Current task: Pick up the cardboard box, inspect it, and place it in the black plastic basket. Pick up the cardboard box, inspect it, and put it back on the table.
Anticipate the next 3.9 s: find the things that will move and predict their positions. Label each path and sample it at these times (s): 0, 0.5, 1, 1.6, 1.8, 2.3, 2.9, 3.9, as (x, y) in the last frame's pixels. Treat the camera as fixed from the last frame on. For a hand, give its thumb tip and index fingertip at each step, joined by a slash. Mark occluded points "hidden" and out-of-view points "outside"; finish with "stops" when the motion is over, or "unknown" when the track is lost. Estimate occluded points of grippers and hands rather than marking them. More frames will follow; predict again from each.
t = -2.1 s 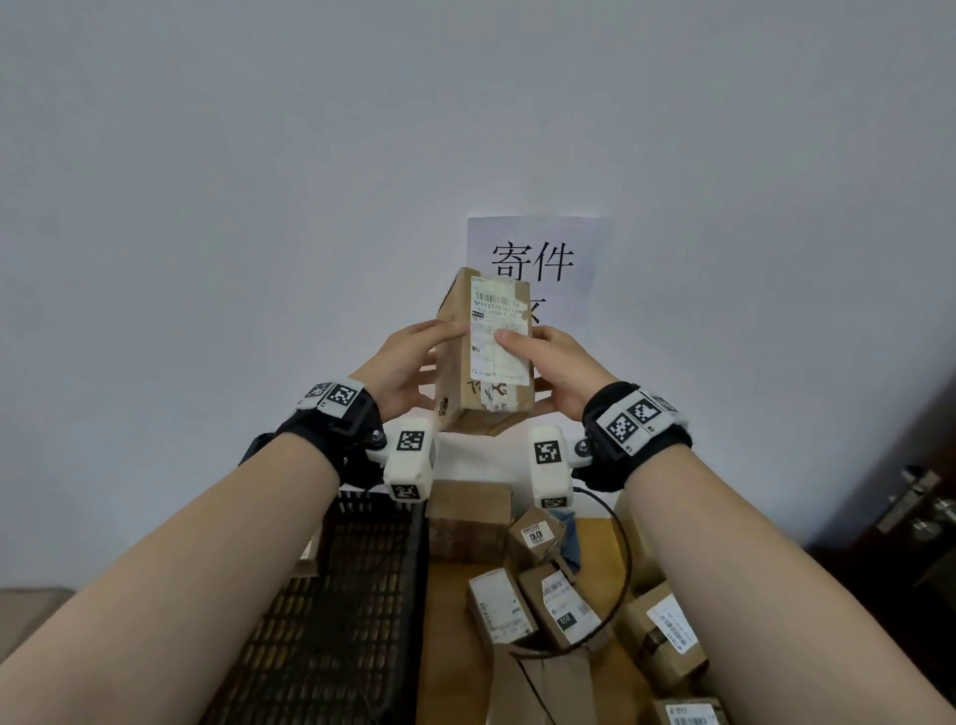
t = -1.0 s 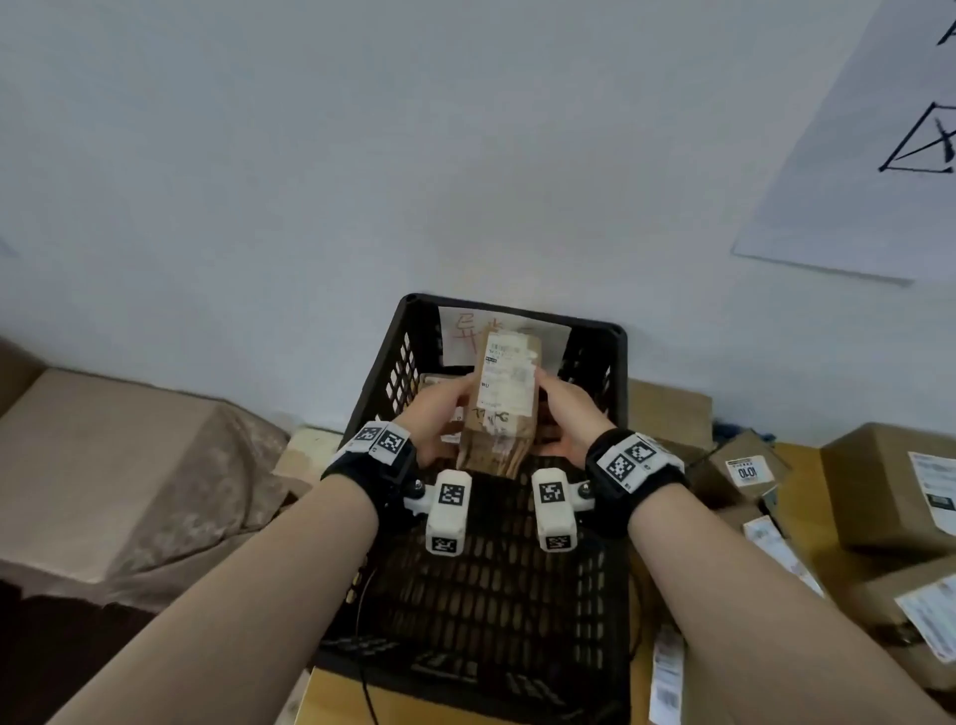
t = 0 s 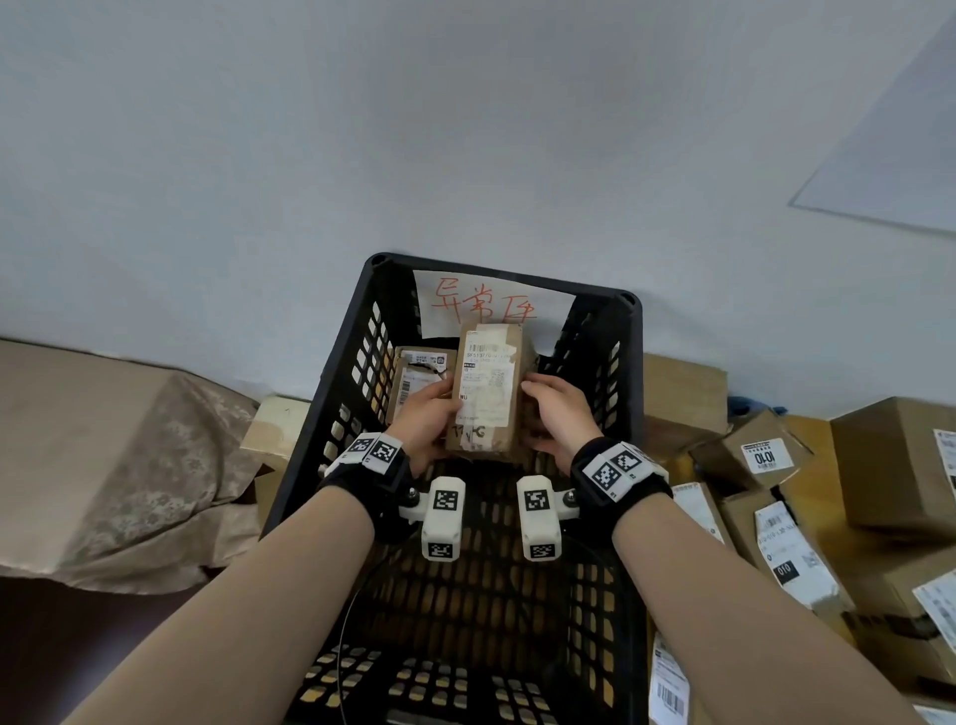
small cardboard box with 1010 sticker: (756, 453) (756, 453) (756, 453) (756, 453) (761, 448) (740, 432) outside hidden
left hand: (459, 404)/(466, 379) (463, 415)/(469, 392) (489, 361)/(503, 345) (832, 417)/(846, 404) (815, 454)/(768, 423) (804, 460)/(744, 406) outside unknown
right hand: (523, 386)/(518, 375) (504, 390)/(495, 387) (546, 348)/(538, 343) (935, 409)/(901, 408) (898, 433)/(872, 433) (868, 439)/(845, 439) outside unknown

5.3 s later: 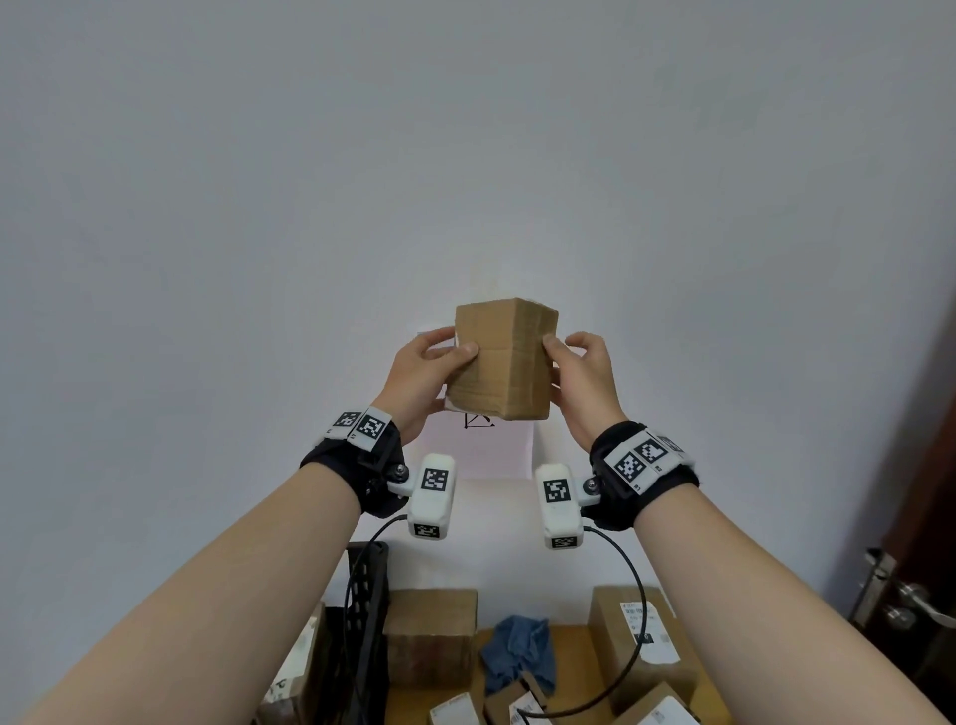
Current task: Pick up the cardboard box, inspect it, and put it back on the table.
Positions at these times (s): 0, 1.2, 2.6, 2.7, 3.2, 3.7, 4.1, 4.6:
small cardboard box with 1010 sticker: (503, 359) (505, 336) (497, 348) (497, 348) (500, 345) stops
left hand: (472, 342)/(460, 333) (472, 321)/(464, 325) (503, 337)/(471, 327) (497, 335)/(471, 328) (466, 336)/(470, 337) (466, 341)/(466, 338) (448, 356)/(473, 322) (466, 350)/(474, 323)
right hand: (547, 336)/(553, 337) (547, 326)/(549, 320) (522, 319)/(515, 323) (530, 321)/(516, 323) (537, 340)/(534, 331) (536, 343)/(533, 329) (538, 336)/(533, 328) (535, 355)/(535, 332)

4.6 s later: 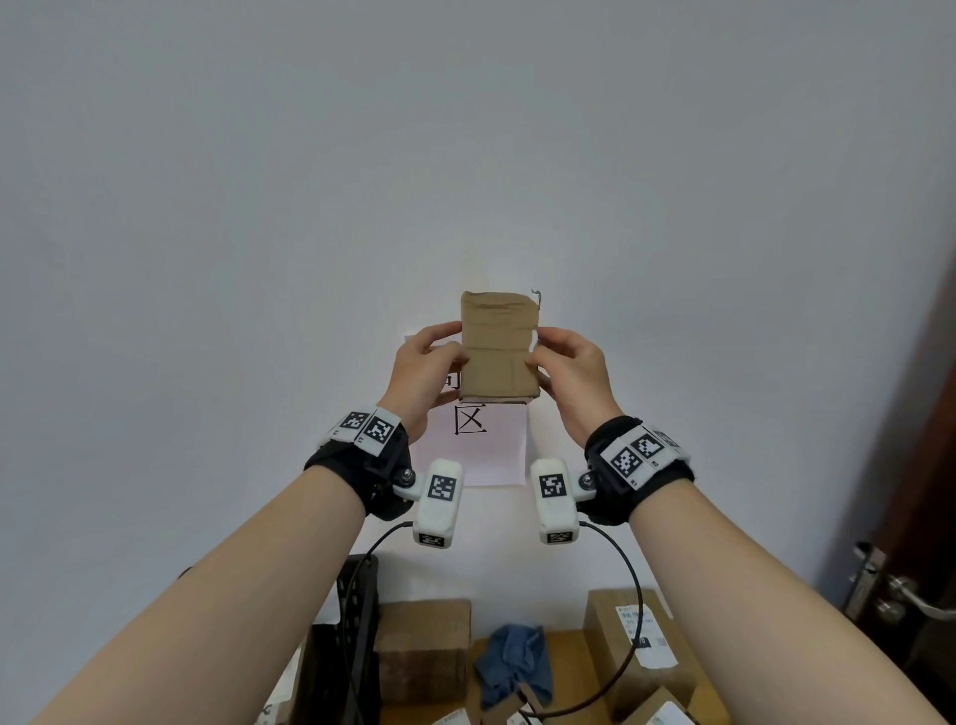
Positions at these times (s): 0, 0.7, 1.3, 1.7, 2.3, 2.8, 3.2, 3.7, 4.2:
small cardboard box with 1010 sticker: (499, 347) (502, 354) (499, 340) (496, 343) (497, 345) (499, 337) (492, 347) (487, 340) (483, 330)
left hand: (459, 355)/(465, 327) (450, 325)/(462, 347) (474, 350)/(463, 332) (474, 345)/(461, 337) (470, 332)/(457, 336) (455, 335)/(464, 341) (450, 338)/(456, 345) (459, 336)/(460, 334) (443, 323)/(456, 335)
right hand: (530, 359)/(530, 335) (555, 319)/(532, 333) (527, 350)/(535, 352) (527, 343)/(536, 344) (542, 322)/(559, 313) (538, 319)/(562, 315) (523, 339)/(538, 319) (519, 336)/(531, 315) (529, 330)/(534, 315)

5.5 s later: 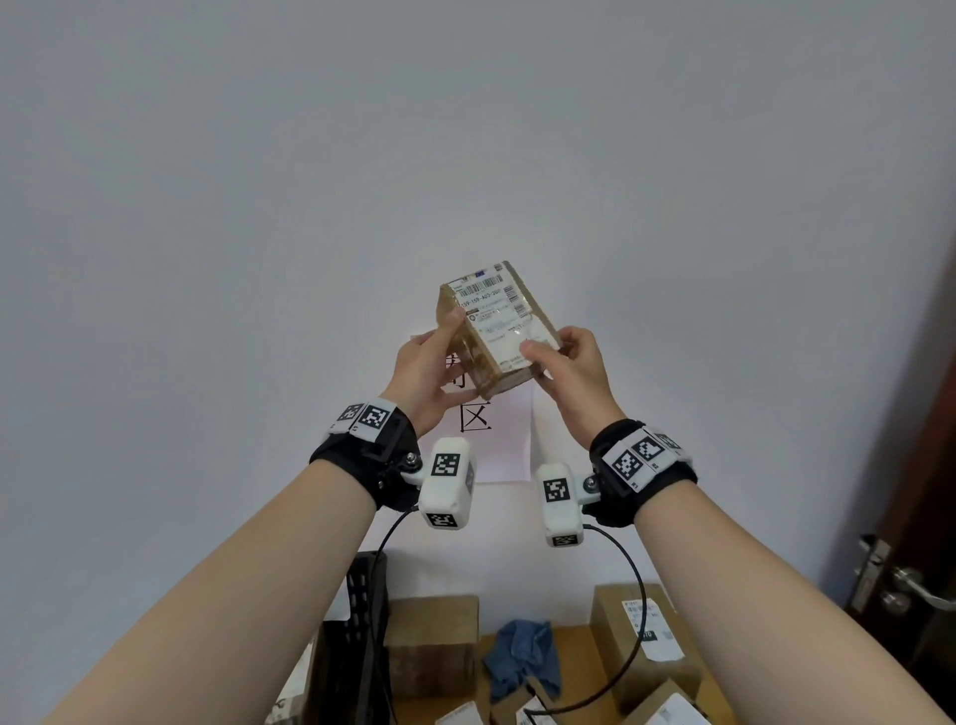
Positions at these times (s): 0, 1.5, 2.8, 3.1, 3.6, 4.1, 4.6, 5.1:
small cardboard box with 1010 sticker: (497, 327) (476, 365) (491, 363) (491, 367) (508, 352) (503, 376) (497, 378) (493, 356)
left hand: (468, 310)/(467, 330) (466, 374)/(461, 363) (491, 378)/(484, 361) (482, 379)/(478, 365) (484, 372)/(486, 362) (502, 375)/(478, 369) (495, 380)/(486, 373) (471, 357)/(460, 362)
right hand: (517, 346)/(545, 339) (524, 312)/(499, 339) (513, 331)/(495, 364) (537, 331)/(517, 342) (563, 330)/(540, 331) (528, 335)/(512, 344) (523, 331)/(511, 333) (563, 333)/(540, 336)

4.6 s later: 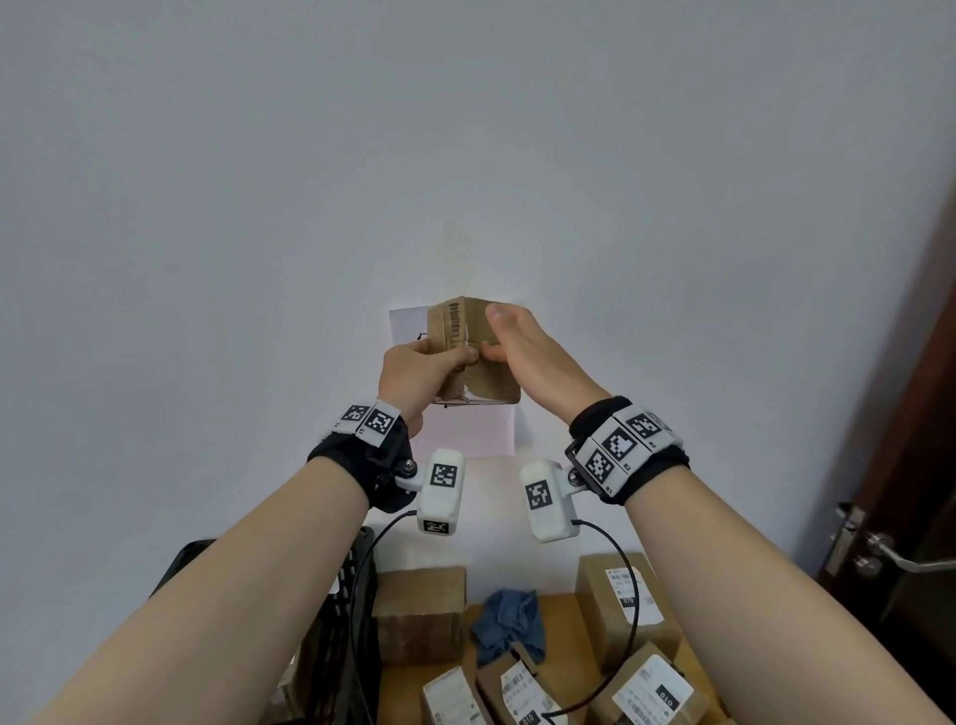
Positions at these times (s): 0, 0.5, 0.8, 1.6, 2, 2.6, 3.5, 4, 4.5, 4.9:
small cardboard box with 1010 sticker: (474, 351) (470, 330) (472, 329) (458, 338) (466, 332) (493, 350) (461, 366) (462, 370) (467, 366) (505, 350)
left hand: (473, 354)/(464, 347) (447, 330)/(437, 336) (455, 325)/(459, 336) (466, 348)/(459, 346) (437, 332)/(457, 343) (460, 320)/(480, 361) (466, 348)/(452, 354) (460, 356)/(456, 360) (469, 333)/(441, 341) (439, 316)/(455, 318)
right hand: (497, 302)/(487, 305) (540, 304)/(517, 307) (515, 304)/(494, 309) (475, 313)/(466, 318) (520, 298)/(520, 285) (493, 360)/(528, 302) (488, 313)/(480, 335) (494, 314)/(477, 339) (498, 330)/(488, 327) (534, 322)/(549, 329)

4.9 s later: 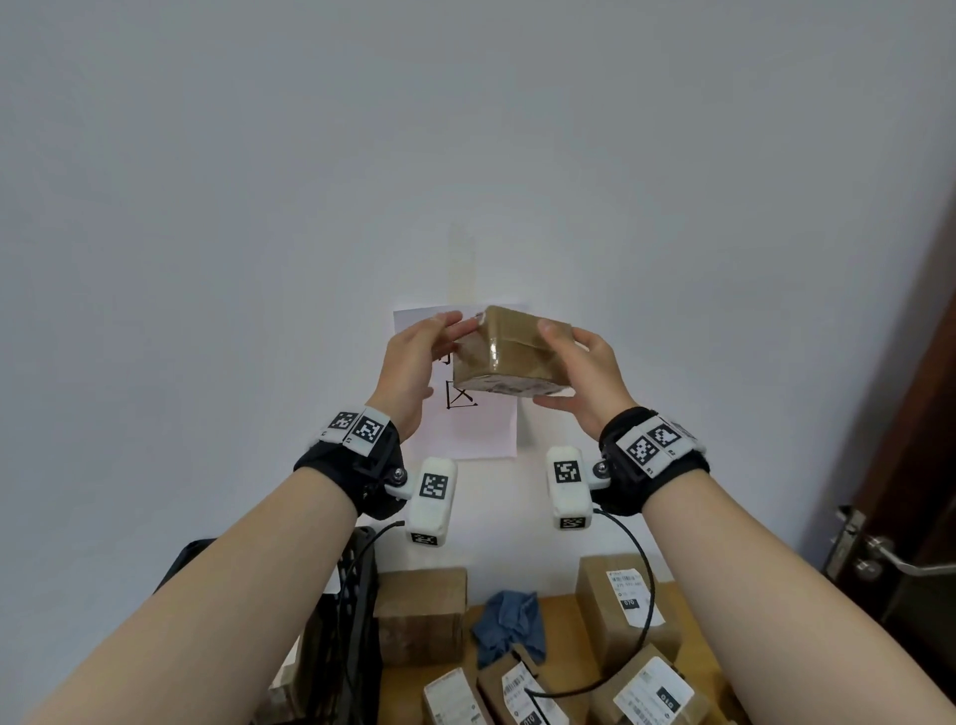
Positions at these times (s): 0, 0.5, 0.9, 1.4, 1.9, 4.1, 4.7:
small cardboard box with 1010 sticker: (509, 351) (513, 349) (482, 368) (468, 371) (460, 388) (702, 580) (704, 561)
left hand: (444, 317)/(460, 319) (505, 328)/(466, 325) (477, 334)/(467, 351) (472, 356)/(462, 361) (446, 355)/(450, 383) (681, 573)/(674, 587) (688, 559)/(684, 571)
right hand: (539, 323)/(553, 330) (553, 332)/(534, 346) (559, 304)/(537, 305) (480, 311)/(478, 364) (492, 327)/(486, 323) (725, 578)/(727, 596) (731, 554)/(732, 574)

